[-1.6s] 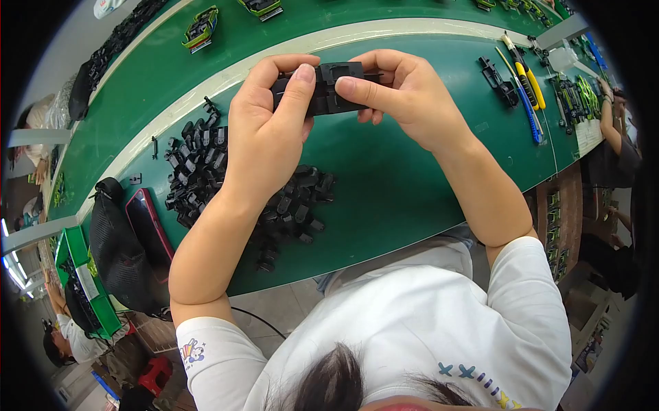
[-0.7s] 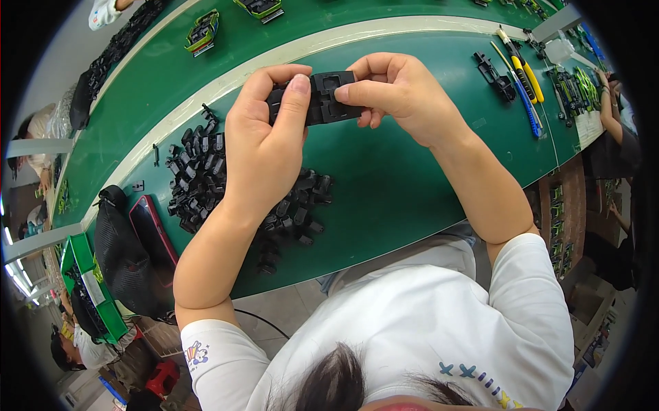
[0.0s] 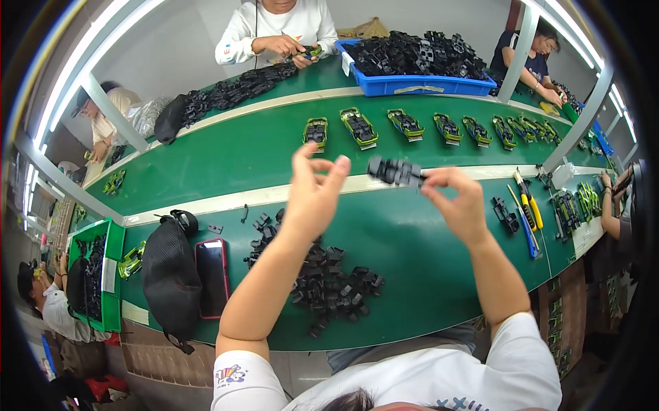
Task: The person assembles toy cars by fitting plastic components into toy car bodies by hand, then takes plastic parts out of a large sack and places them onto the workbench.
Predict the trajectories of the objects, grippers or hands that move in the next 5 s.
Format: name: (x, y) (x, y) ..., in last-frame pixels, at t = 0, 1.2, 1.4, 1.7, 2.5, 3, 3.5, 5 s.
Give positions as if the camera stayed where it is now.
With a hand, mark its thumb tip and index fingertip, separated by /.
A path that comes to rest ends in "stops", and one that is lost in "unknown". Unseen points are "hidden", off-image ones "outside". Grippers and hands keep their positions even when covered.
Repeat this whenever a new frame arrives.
black plastic toy car chassis: (396, 173) (342, 92) (342, 92) (342, 92) hidden hidden hidden hidden
black plastic toy car chassis: (505, 216) (505, 216) (504, 211) (471, 213) (338, 167) (361, 176) (403, 199) (403, 224)
left hand: (344, 165)/(324, 155) (304, 150)/(308, 142) (343, 176)/(346, 171) (379, 222)/(380, 204) (326, 140)/(326, 138) (342, 162)/(342, 162) (380, 202)/(381, 202) (386, 205)/(388, 209)
right hand: (420, 190)/(424, 182) (483, 156)/(489, 149) (499, 219)/(509, 206) (469, 217)/(469, 214) (344, 258)/(329, 254) (400, 234)/(407, 220) (398, 219)/(391, 208) (408, 241)/(414, 206)

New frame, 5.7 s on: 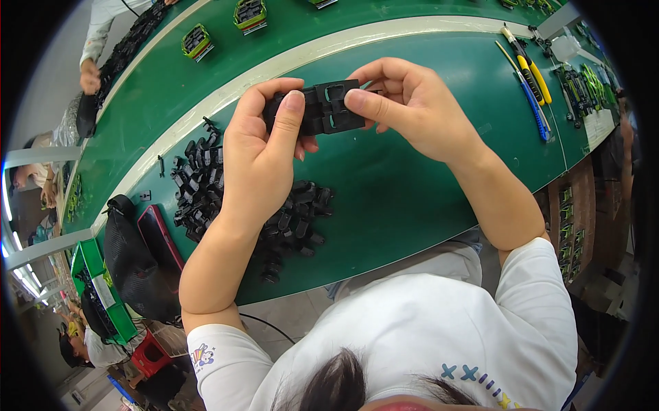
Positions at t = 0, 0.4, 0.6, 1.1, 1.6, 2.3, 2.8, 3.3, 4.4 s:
black plastic toy car chassis: (317, 109) (322, 111) (323, 110) (323, 109) (320, 111) (313, 107) outside outside outside
small black plastic seat piece: (336, 107) (337, 110) (336, 111) (335, 110) (333, 112) (322, 105) hidden hidden hidden
left hand: (296, 93)/(302, 87) (304, 99)/(307, 91) (297, 96)/(302, 90) (297, 97)/(299, 92) (297, 98)/(301, 94) (274, 86)/(293, 87) (96, 122)/(103, 97) (106, 285)/(26, 202) (331, 374)/(348, 371)
right hand: (344, 95)/(352, 88) (340, 99)/(352, 105) (335, 100)/(348, 105) (335, 109)/(345, 106) (335, 101)/(348, 109) (361, 113)/(367, 93) outside outside (401, 143)/(407, 132)

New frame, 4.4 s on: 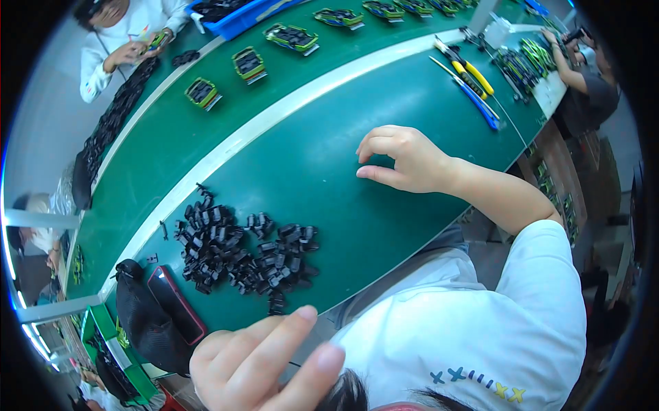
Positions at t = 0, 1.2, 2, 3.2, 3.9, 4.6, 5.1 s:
pile of small black plastic parts: (242, 252) (242, 252) (242, 252) (230, 225) (245, 216) stops
left hand: (335, 360)/(342, 342) (194, 170)/(198, 165) (184, 186)/(193, 179) (309, 203)/(301, 184) (377, 219)/(380, 203) (356, 224)/(366, 193) (358, 222)/(358, 195)
right hand: (367, 171)/(370, 161) (368, 145)/(381, 143) (367, 153)/(380, 149) (369, 161)/(380, 156) (375, 162)/(385, 157) (428, 143)/(433, 141) (462, 218)/(461, 222)

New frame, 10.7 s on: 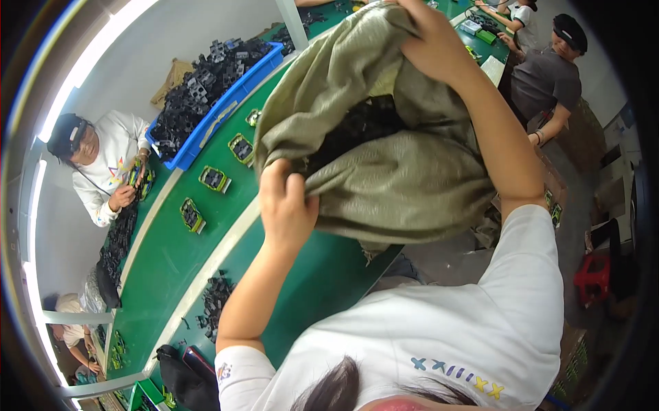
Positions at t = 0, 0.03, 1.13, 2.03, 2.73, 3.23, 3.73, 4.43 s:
large green woven sack: (379, 139) (373, 133) (390, 159) (392, 156) (394, 163) stops
lime green toy car body: hidden hidden (145, 171) (145, 171) (145, 171) (145, 171) (142, 180) (206, 248)
left hand: (311, 196)/(302, 183) (308, 197)/(297, 184) (375, 180)/(359, 125) (378, 171)/(352, 129) (154, 185)/(137, 181) (135, 171)/(151, 178) (138, 165)/(145, 175) (198, 263)/(201, 245)
right hand: (391, 30)/(392, 2) (395, 36)/(399, 2) (425, 168)/(415, 127) (408, 144)/(402, 114) (421, 138)/(409, 122) (388, 141)/(377, 125) (392, 159)/(383, 142) (301, 300)/(285, 273)

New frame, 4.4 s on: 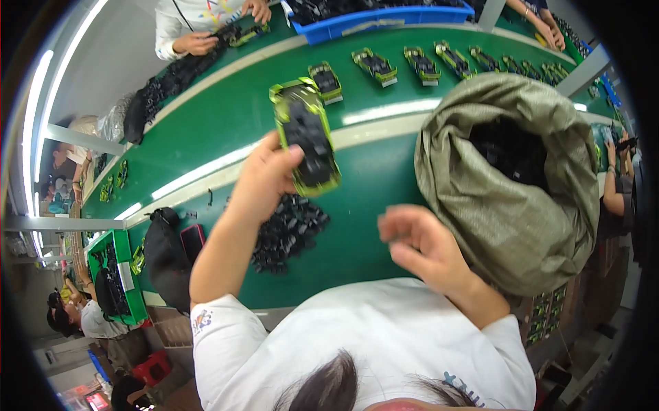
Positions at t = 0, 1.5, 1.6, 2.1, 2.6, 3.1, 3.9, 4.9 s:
lime green toy car body: (306, 136) (356, 213) (354, 217) (353, 219) (353, 216) (364, 219) (366, 223) (358, 222)
left hand: (293, 148)/(302, 129) (346, 214)/(348, 199) (343, 211)/(350, 196) (340, 204)/(353, 197) (344, 207)/(349, 198) (366, 226)/(355, 205) (363, 230)/(357, 209) (349, 223)/(356, 202)
right hand: (392, 258)/(390, 219) (363, 215)/(363, 198) (362, 217)/(362, 199) (358, 225)/(357, 204) (361, 212)/(358, 201) (368, 214)/(363, 191) (371, 222)/(367, 197) (365, 227)/(363, 201)

